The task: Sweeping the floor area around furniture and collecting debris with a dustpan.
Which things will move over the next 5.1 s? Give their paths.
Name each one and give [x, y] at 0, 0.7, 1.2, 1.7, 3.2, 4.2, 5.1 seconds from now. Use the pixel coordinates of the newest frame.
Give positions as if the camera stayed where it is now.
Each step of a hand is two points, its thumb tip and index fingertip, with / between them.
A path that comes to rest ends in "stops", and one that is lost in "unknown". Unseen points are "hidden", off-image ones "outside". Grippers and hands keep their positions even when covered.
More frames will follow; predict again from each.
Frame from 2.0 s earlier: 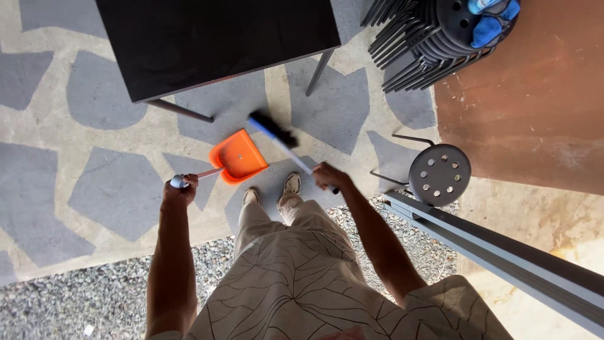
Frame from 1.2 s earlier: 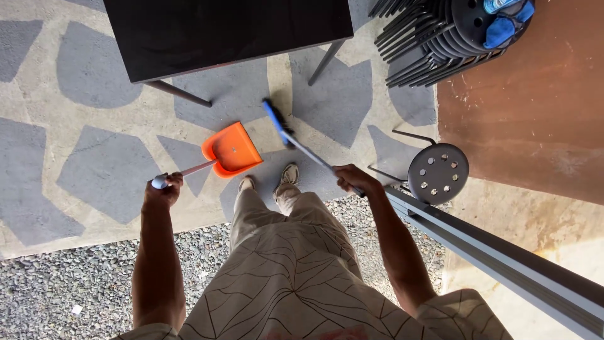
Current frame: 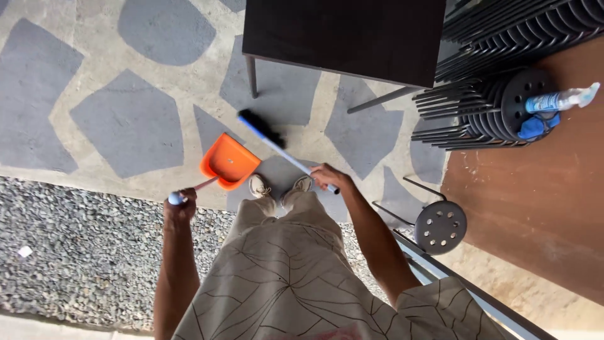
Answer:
orange long-handled dustpan: [228, 163] [184, 167] [176, 175] [151, 175] [72, 74] [55, 71] [30, 75]
blue broom with black bristles: [277, 148] [245, 134] [193, 183] [167, 128] outside [81, 33] [46, 61]
left hand: [181, 192]/[184, 190] [155, 223]/[161, 218] [149, 207]/[154, 204] [150, 237]/[154, 232] [57, 148]/[65, 147] [18, 91]/[22, 92] [5, 98]/[12, 99]
right hand: [312, 175]/[310, 170] [298, 169]/[296, 158] [257, 188]/[254, 182] [238, 152]/[238, 140] [197, 20]/[198, 17] [135, 55]/[149, 55] [98, 71]/[115, 74]

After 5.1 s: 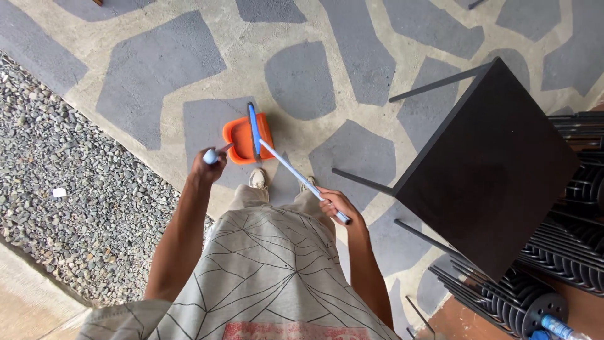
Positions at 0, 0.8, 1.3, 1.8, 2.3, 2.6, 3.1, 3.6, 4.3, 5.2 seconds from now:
orange long-handled dustpan: [243, 140] [174, 178] [170, 143] [158, 128] [156, 127] [159, 129] [167, 136] [165, 135] [154, 114] [147, 133]
blue broom with black bristles: [277, 156] [230, 47] outside [183, 78] [144, 53] [123, 1] [168, 92] [150, 63] [168, 57] [163, 91]
left hand: [216, 147]/[220, 150] [169, 217]/[172, 216] [162, 186]/[166, 184] [147, 174]/[151, 175] [156, 183]/[162, 182] [161, 187]/[165, 186] [163, 189]/[167, 189] [166, 190]/[170, 190] [144, 160]/[149, 159] [147, 157]/[148, 147]
right hand: [319, 195]/[315, 188] [265, 88]/[267, 77] [208, 12]/[207, 5] [228, 71]/[231, 77] [211, 25]/[208, 30] [173, 22]/[172, 21] [208, 76]/[209, 81] [212, 25]/[209, 29] [217, 25]/[214, 30] [227, 55]/[224, 54]

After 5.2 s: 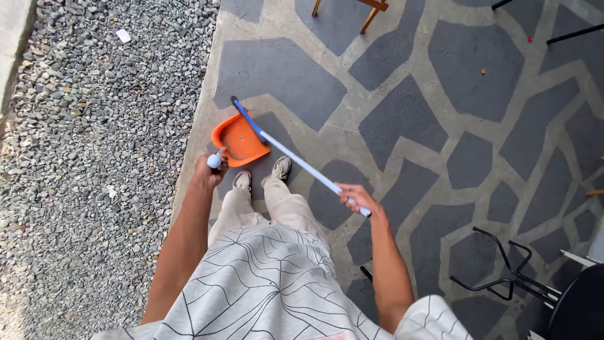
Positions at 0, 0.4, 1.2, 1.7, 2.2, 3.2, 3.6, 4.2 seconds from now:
orange long-handled dustpan: [237, 143] [230, 143] [225, 150] [258, 158] [244, 159] [239, 152] [304, 172] [404, 247]
blue broom with black bristles: [282, 148] [294, 125] [303, 171] [362, 199] [333, 150] [335, 181] [373, 241] [385, 326]
left hand: [216, 153]/[225, 149] [213, 151]/[217, 151] [172, 202]/[178, 201] [197, 193]/[198, 196] [200, 168]/[202, 172] [199, 169]/[201, 174] [249, 182]/[246, 185] [377, 220]/[374, 219]
right hand: [339, 192]/[336, 181] [320, 192]/[323, 179] [324, 271]/[322, 258] [340, 246]/[341, 240] [329, 201]/[331, 195] [333, 236]/[332, 243] [347, 267]/[346, 274] [361, 327]/[357, 331]

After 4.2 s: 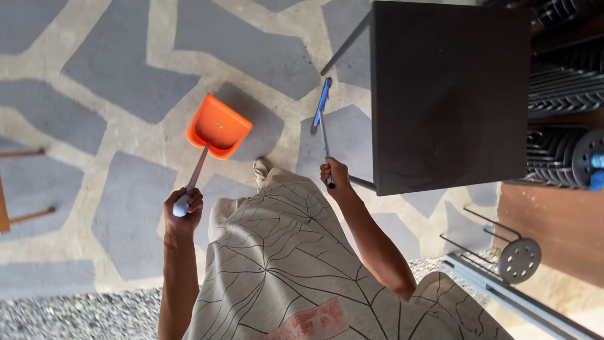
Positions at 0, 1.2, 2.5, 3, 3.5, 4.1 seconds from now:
orange long-handled dustpan: [217, 130] outside outside outside outside outside
blue broom with black bristles: [323, 126] [334, 0] outside outside outside outside
left hand: [185, 190]/[185, 192] outside outside outside outside outside
right hand: [325, 158]/[328, 164] [353, 37]/[356, 41] outside outside outside outside

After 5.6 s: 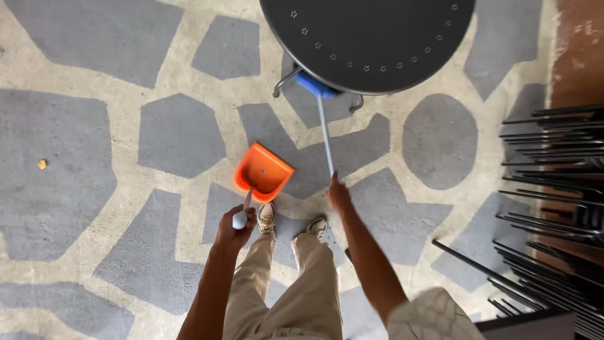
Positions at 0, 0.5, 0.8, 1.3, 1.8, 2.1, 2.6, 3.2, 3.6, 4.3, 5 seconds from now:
orange long-handled dustpan: [261, 175] [258, 187] [255, 194] [239, 202] [208, 219] [203, 224] [184, 255] [181, 274] [192, 260] [199, 254] [294, 194]
blue broom with black bristles: [322, 115] [333, 147] [330, 163] [284, 213] [331, 190] [253, 233] [225, 208] [220, 236] [223, 236] [239, 256] [428, 208]
left hand: [243, 204]/[245, 208] [233, 207]/[237, 206] [239, 199]/[241, 201] [215, 213]/[218, 214] [183, 252]/[189, 254] [192, 241]/[197, 243] [167, 304]/[172, 304] [167, 306]/[170, 309] [168, 302]/[171, 303] [170, 281]/[170, 286] [267, 209]/[266, 210]
right hand: [326, 189]/[336, 170] [355, 226]/[357, 213] [348, 220]/[350, 208] [350, 295]/[342, 278] [342, 230]/[342, 223] [305, 280]/[307, 266] [299, 257]/[300, 236] [273, 242]/[281, 243] [311, 265]/[307, 247] [306, 275]/[302, 265] [449, 286]/[445, 272]

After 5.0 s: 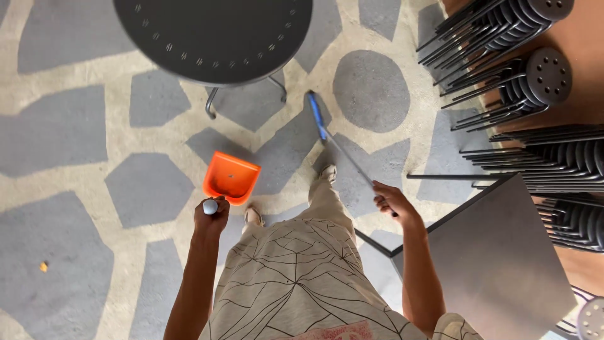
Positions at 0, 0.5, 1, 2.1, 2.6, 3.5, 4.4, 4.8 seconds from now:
orange long-handled dustpan: [230, 179] [339, 92] [377, 37] outside [359, 16] [357, 17] [358, 15] [347, 42]
blue broom with black bristles: [334, 142] [425, 91] [424, 11] outside outside outside outside outside
left hand: [213, 200]/[212, 201] [305, 115]/[303, 120] [355, 56]/[354, 59] [380, 21]/[383, 20] [375, 25]/[375, 23] [372, 37]/[375, 38] [359, 46]/[360, 50] [341, 59]/[343, 61]
right hand: [373, 190]/[372, 183] [435, 134]/[435, 133] [442, 53]/[441, 54] outside outside outside outside outside

